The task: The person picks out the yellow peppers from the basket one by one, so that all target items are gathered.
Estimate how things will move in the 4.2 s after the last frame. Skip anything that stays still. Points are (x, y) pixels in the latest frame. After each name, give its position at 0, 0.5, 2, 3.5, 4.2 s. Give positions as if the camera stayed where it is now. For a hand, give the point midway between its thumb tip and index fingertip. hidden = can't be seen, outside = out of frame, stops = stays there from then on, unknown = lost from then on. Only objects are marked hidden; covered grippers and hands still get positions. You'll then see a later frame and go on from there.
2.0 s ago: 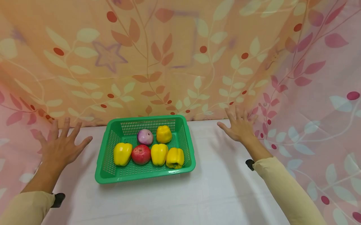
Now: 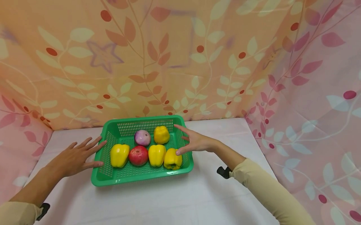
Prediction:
right hand: (174, 138) (168, 144) (166, 156) (165, 158) (166, 152)

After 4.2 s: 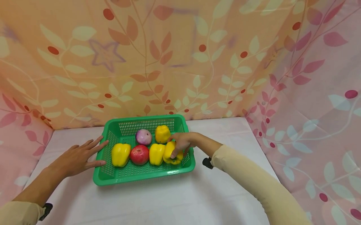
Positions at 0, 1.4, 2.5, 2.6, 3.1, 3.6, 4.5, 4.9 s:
yellow bell pepper: (173, 153) (210, 127) (227, 135) stops
right hand: (168, 151) (209, 124) (228, 130) (228, 130) (231, 129) (231, 122) (187, 117) (173, 125)

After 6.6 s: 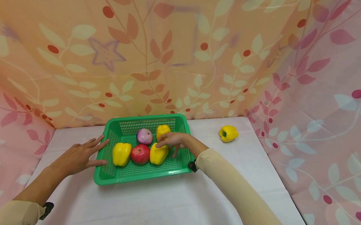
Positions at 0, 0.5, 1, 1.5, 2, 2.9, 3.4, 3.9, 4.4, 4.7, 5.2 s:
yellow bell pepper: (159, 154) (158, 154) (159, 154) (162, 147) (183, 127) (204, 127) (207, 135) stops
right hand: (155, 145) (156, 146) (156, 148) (160, 140) (184, 121) (207, 124) (210, 131) (211, 131) (213, 129) (214, 126) (206, 115)

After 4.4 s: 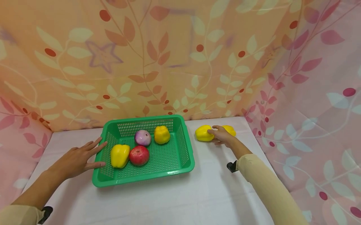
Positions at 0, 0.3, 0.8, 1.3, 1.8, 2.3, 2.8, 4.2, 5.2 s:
yellow bell pepper: (162, 134) (162, 134) (162, 134) (162, 134) (162, 134) (162, 134) (161, 134) (162, 134) (184, 122)
right hand: (210, 129) (211, 126) (203, 115) (182, 110) (165, 117) (162, 123) (160, 128) (161, 131) (185, 119)

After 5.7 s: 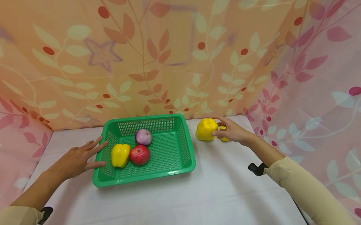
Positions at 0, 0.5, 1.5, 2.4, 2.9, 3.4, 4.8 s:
yellow bell pepper: (208, 128) (223, 136) (231, 147) stops
right hand: (209, 127) (225, 134) (234, 145) (235, 143) (227, 127) (195, 122) (128, 136)

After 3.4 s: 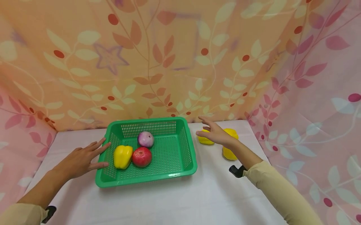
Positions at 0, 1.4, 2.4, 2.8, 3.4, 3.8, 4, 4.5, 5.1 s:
yellow bell pepper: (123, 157) (123, 157) (123, 154) (123, 153) (123, 152) (122, 152) (122, 152) (122, 151) (121, 147)
right hand: (197, 125) (131, 137) (119, 145) (119, 147) (120, 150) (121, 150) (121, 150) (121, 149) (119, 144)

